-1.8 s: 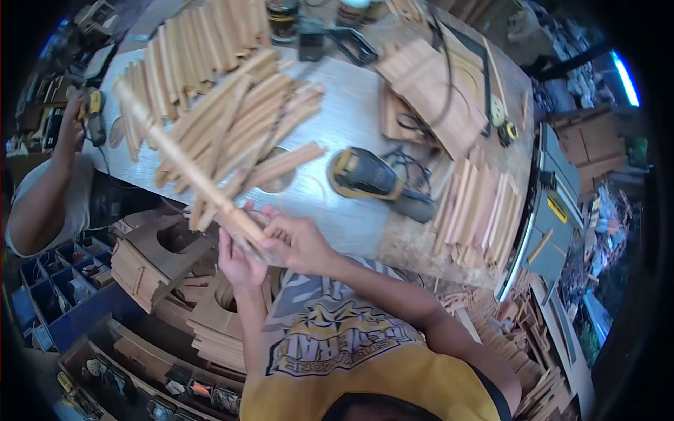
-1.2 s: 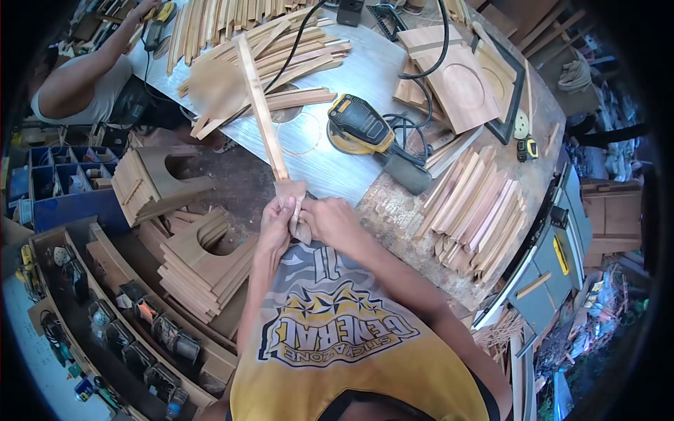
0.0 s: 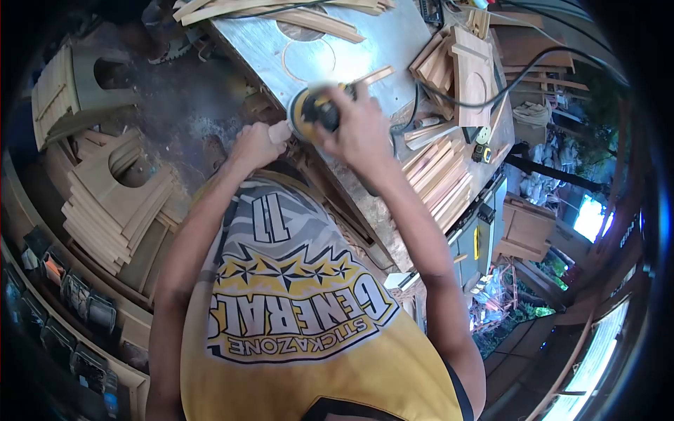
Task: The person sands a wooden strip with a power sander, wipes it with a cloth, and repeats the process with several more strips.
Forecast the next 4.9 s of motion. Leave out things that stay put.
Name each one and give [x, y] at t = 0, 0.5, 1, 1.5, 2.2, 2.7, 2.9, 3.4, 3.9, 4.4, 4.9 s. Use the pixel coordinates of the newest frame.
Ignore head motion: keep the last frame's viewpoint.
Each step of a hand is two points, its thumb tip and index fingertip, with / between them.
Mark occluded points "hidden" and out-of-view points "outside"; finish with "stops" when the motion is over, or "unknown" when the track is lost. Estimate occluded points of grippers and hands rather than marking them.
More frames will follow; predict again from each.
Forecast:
yellow and black power sander: [324, 114] [321, 103] [398, 83] [346, 105] [399, 103] [316, 130] [309, 117] [330, 104] [340, 99] [395, 80] [442, 116]
small beige cloth: [279, 133] [274, 142] [244, 160] [250, 157] [226, 178] [262, 150] [265, 148] [266, 155] [256, 159] [159, 212] [104, 181]
pale wooden strip: [329, 103] [326, 109] [310, 115] [307, 116] [285, 128] [315, 112] [316, 112] [314, 119] [307, 123] [223, 143] [235, 108]
left hand: [283, 145]/[269, 139] [280, 154]/[264, 146] [252, 170]/[242, 166] [253, 168]/[243, 165] [235, 186]/[222, 183] [264, 162]/[250, 158] [265, 161]/[252, 157] [269, 168]/[256, 163] [255, 168]/[245, 163] [169, 213]/[156, 209] [130, 175]/[120, 170]
right hand: [325, 121]/[329, 88] [317, 112]/[318, 82] [394, 76]/[411, 52] [347, 104]/[356, 74] [399, 96]/[417, 73] [317, 137]/[320, 106] [311, 126]/[313, 95] [329, 106]/[334, 74] [338, 105]/[342, 75] [382, 64]/[402, 42] [312, 132]/[320, 128]

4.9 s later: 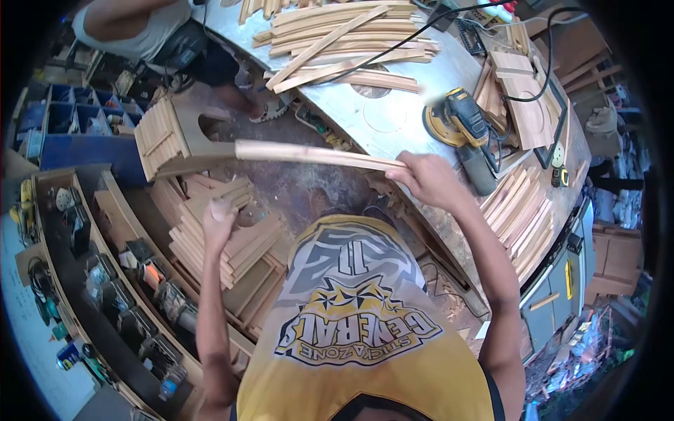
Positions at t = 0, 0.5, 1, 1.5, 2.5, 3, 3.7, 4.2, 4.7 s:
yellow and black power sander: [459, 122] [459, 122] [459, 122] [459, 122] [413, 134] [390, 147] [414, 115] [413, 127] [447, 113]
small beige cloth: [220, 208] [354, 186] [362, 199] [366, 191] [354, 206] [359, 201] [344, 218] [347, 224] [342, 226]
pale wooden strip: [326, 157] [372, 114] [375, 150] [399, 138] [393, 164] [384, 162] [379, 175] [382, 177] [378, 181]
left hand: [243, 206]/[235, 202] [353, 183]/[379, 176] [380, 205]/[378, 200] [373, 204]/[369, 195] [355, 212]/[349, 210] [357, 209]/[352, 206] [344, 224]/[339, 222] [349, 229]/[344, 222] [347, 231]/[340, 229]
right hand: [386, 171]/[395, 169] [376, 175]/[368, 166] [375, 178]/[366, 170] [423, 160]/[431, 137] [419, 135]/[420, 104] [398, 155]/[394, 125] [416, 114]/[413, 84] [416, 127]/[411, 98] [442, 109]/[442, 78]

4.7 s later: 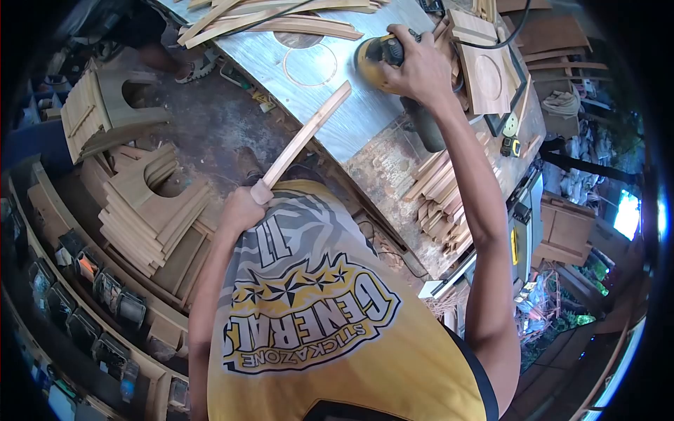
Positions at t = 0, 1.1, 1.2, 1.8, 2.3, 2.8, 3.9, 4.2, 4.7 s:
yellow and black power sander: [385, 63] [374, 57] [370, 48] [369, 44] [381, 44] [408, 59] [367, 76] [375, 98] [337, 109]
small beige cloth: [261, 193] [162, 38] outside outside outside [211, 132] [273, 168] [291, 160] [302, 145]
pale wooden strip: [301, 140] outside outside outside outside outside outside outside hidden
reddish wooden strip: hidden hidden hidden hidden outside [340, 43] [308, 109] [332, 116] [329, 122]
left hand: [267, 198]/[259, 196] [168, 39]/[158, 37] outside outside outside [234, 134]/[223, 127] [291, 175]/[283, 174] [298, 169]/[290, 166] [303, 160]/[295, 155]
right hand: [380, 60]/[385, 26] [366, 60]/[388, 36] [361, 50]/[387, 28] [358, 41]/[389, 28] [371, 37]/[407, 25] [344, 17]/[319, 15] [359, 75]/[370, 41] [382, 100]/[388, 59] [334, 114]/[334, 85]

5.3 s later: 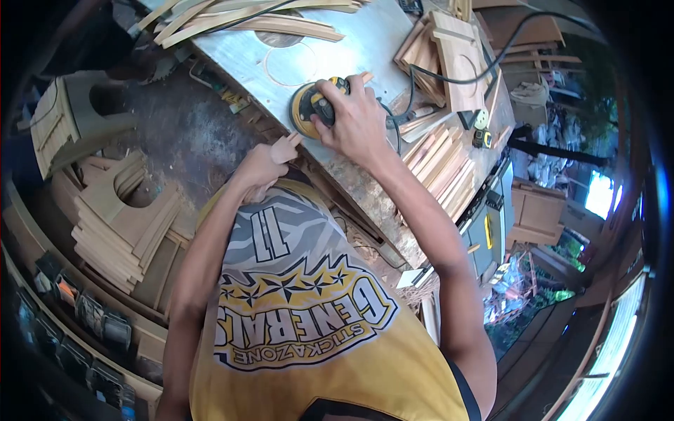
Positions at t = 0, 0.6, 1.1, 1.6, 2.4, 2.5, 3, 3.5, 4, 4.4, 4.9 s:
yellow and black power sander: [321, 108] [381, 74] [353, 94] [384, 71] [330, 112] [314, 128] [309, 133] [363, 59] [385, 67] stops
small beige cloth: [282, 152] [260, 173] [264, 172] [261, 176] [279, 159] [284, 155] [277, 154] [199, 229] [151, 197] [258, 146] [257, 155]
reddish wooden strip: [314, 122] [308, 123] [308, 127] [307, 127] [310, 129] [313, 126] [313, 122] [234, 163] [258, 131] [243, 25] [288, 63]
left hand: [283, 167]/[276, 160] [267, 183]/[258, 180] [269, 184]/[260, 182] [268, 188]/[260, 184] [285, 178]/[276, 168] [283, 177]/[275, 165] [281, 172]/[273, 162] [215, 231]/[202, 223] [162, 200]/[148, 181] [229, 142]/[264, 127] [265, 150]/[261, 148]
right hand: [320, 115]/[320, 86] [380, 68]/[391, 40] [350, 89]/[362, 61] [380, 62]/[395, 39] [330, 111]/[332, 83] [313, 131]/[313, 102] [309, 140]/[306, 109] [353, 53]/[361, 25] [307, 121]/[312, 107] [267, 126]/[257, 113] [347, 94]/[353, 70]

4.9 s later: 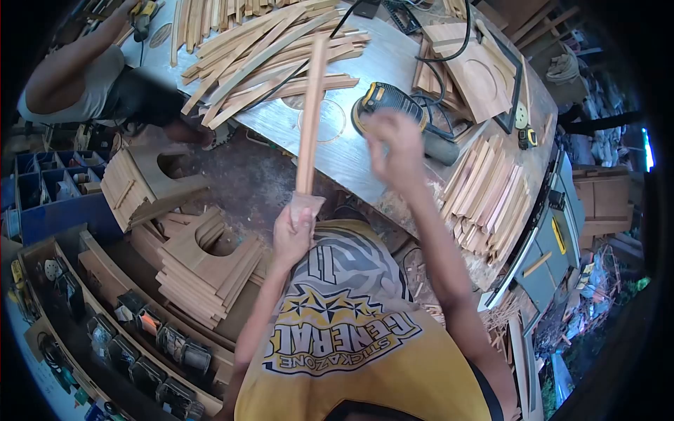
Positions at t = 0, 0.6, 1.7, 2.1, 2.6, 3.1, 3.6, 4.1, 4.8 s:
yellow and black power sander: [392, 112] [384, 129] [368, 145] [393, 111] [366, 131] [337, 171] [372, 105] [323, 195] [384, 115]
small beige cloth: [304, 208] [320, 217] [309, 221] [302, 228] [309, 230] [306, 231] [302, 231] [308, 223] [194, 245]
reddish wooden strip: [311, 126] [355, 165] [346, 172] [340, 172] [348, 173] [339, 183] [346, 166] [345, 169] [197, 172]
left hand: [309, 204]/[309, 202] [330, 218]/[312, 221] [313, 228]/[304, 223] [306, 234]/[297, 227] [308, 238]/[299, 233] [308, 238]/[298, 234] [303, 240]/[294, 234] [310, 230]/[299, 225] [207, 237]/[199, 236]
right hand: [362, 143]/[359, 121] [388, 129]/[378, 95] [366, 152]/[363, 124] [387, 110]/[387, 77] [355, 135]/[349, 105] [338, 182]/[320, 155] [361, 109]/[356, 76] [322, 209]/[300, 188] [388, 115]/[380, 86]

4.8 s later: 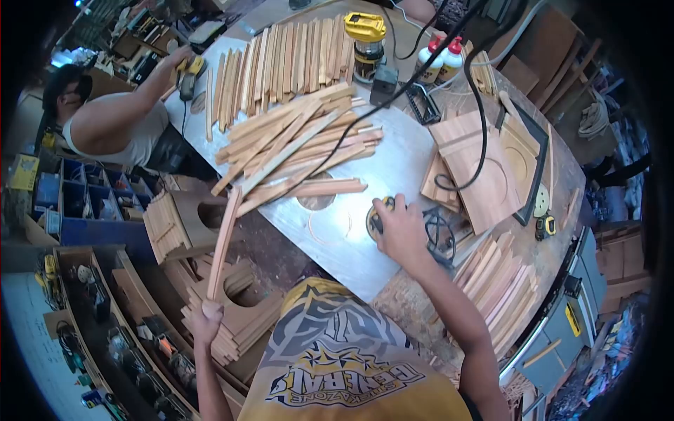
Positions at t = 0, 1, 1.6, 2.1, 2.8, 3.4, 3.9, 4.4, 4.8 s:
yellow and black power sander: [388, 220] [384, 224] [384, 224] [384, 224] [386, 235] [365, 248] [366, 245] [394, 216] [340, 275]
small beige cloth: [212, 309] [223, 189] [268, 227] [309, 305] [323, 303] [337, 285] [316, 302] [312, 306] [320, 297]
reddish wooden strip: [223, 247] [272, 159] [272, 159] [272, 159] [272, 159] [272, 159] [272, 159] [272, 159] hidden
tan wooden strip: hidden [334, 44] [247, 155] [347, 226] [345, 270] [357, 258] [343, 271] stops
left hand: [223, 307]/[217, 303] [235, 186]/[231, 181] [244, 214]/[272, 206] [310, 301]/[314, 291] [327, 301]/[326, 307] [341, 297]/[337, 290] [320, 311]/[316, 306] [315, 315]/[310, 311] [318, 309]/[317, 305]
right hand: [383, 230]/[377, 202] [330, 65]/[338, 65] [276, 243]/[283, 239] [318, 324]/[318, 316] [367, 254]/[365, 222] [341, 269]/[335, 246] [345, 262]/[340, 238] [370, 230]/[370, 200] [319, 296]/[309, 277]

